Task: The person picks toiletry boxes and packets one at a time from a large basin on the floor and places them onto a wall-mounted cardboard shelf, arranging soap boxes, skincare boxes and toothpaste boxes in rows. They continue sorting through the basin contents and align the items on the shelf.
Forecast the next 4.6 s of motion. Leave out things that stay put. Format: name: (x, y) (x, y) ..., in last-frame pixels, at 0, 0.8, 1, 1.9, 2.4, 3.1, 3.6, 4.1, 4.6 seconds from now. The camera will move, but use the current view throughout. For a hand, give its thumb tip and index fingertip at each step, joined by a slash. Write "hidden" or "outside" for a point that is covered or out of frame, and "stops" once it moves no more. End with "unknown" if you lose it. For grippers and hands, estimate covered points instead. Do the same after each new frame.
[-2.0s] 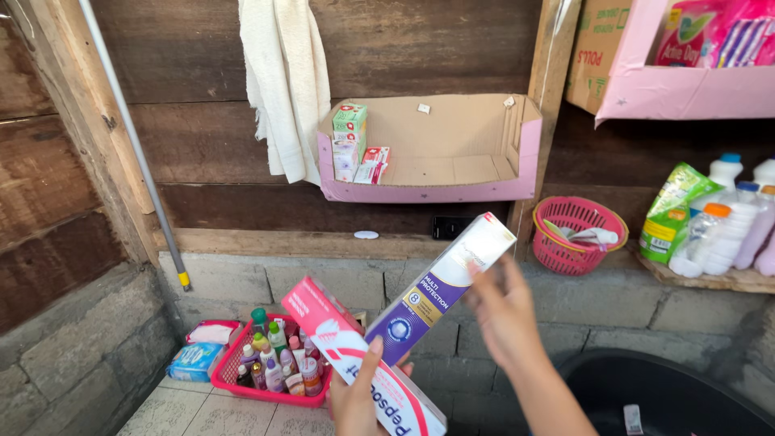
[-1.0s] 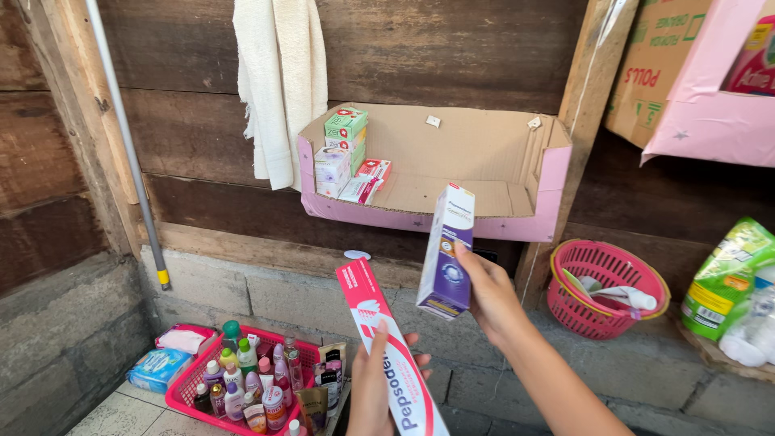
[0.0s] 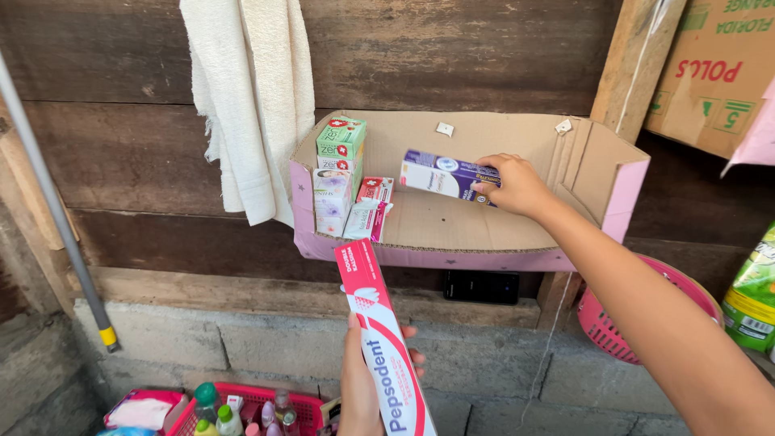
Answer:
purple and white toothpaste box: (454, 179) (513, 193) (543, 198) (572, 216) (571, 215) (552, 215) (546, 202) stops
red and white Pepsodent toothpaste box: (384, 344) (388, 325) (402, 323) (427, 328) (423, 328) (433, 321) (474, 250) (471, 190) (471, 176)
left hand: (348, 319)/(395, 318) (358, 304)/(404, 310) (371, 306)/(415, 308) (399, 307)/(446, 322) (395, 306)/(441, 319) (399, 294)/(449, 303) (452, 213)/(488, 227) (522, 171)/(506, 181) (429, 180)/(430, 157)
right hand: (475, 189)/(477, 164) (516, 194)/(529, 179) (544, 198)/(564, 185) (578, 214)/(587, 206) (560, 219)/(586, 211) (533, 196)/(564, 184) (514, 207)/(501, 154) (521, 199)/(513, 157) (496, 182)/(499, 161)

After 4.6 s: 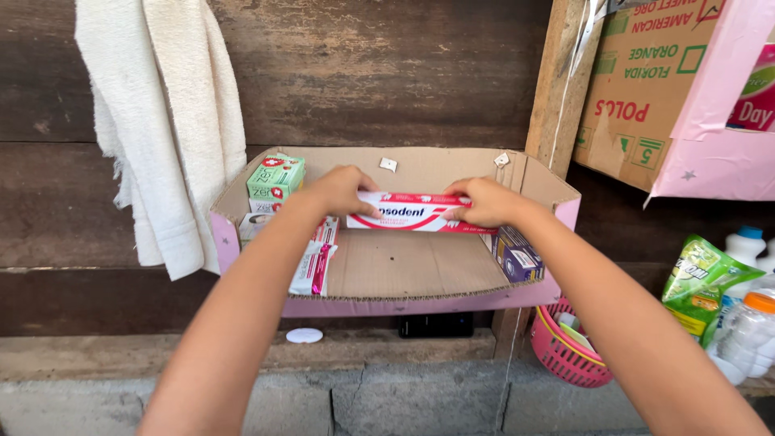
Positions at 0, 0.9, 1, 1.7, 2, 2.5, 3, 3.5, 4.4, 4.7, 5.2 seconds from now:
red and white Pepsodent toothpaste box: (420, 213) (401, 224) (401, 225) (402, 228) (402, 227) (390, 227) (402, 230) (478, 205) (527, 227) (523, 231) (449, 211)
left hand: (377, 220)/(378, 195) (361, 233)/(362, 208) (360, 234)/(361, 210) (344, 233)/(353, 213) (343, 233)/(349, 215) (345, 224)/(351, 222) (356, 239)/(357, 225) (407, 210)/(406, 196) (543, 279)/(522, 218) (538, 288)/(522, 225) (397, 225)/(394, 193)
right hand: (445, 219)/(446, 197) (430, 232)/(429, 211) (430, 233)/(430, 212) (451, 240)/(462, 210) (450, 234)/(451, 206) (413, 236)/(409, 215) (392, 245)/(407, 218) (459, 204)/(493, 191) (504, 214)/(533, 205) (502, 218)/(527, 207) (443, 215)/(453, 193)

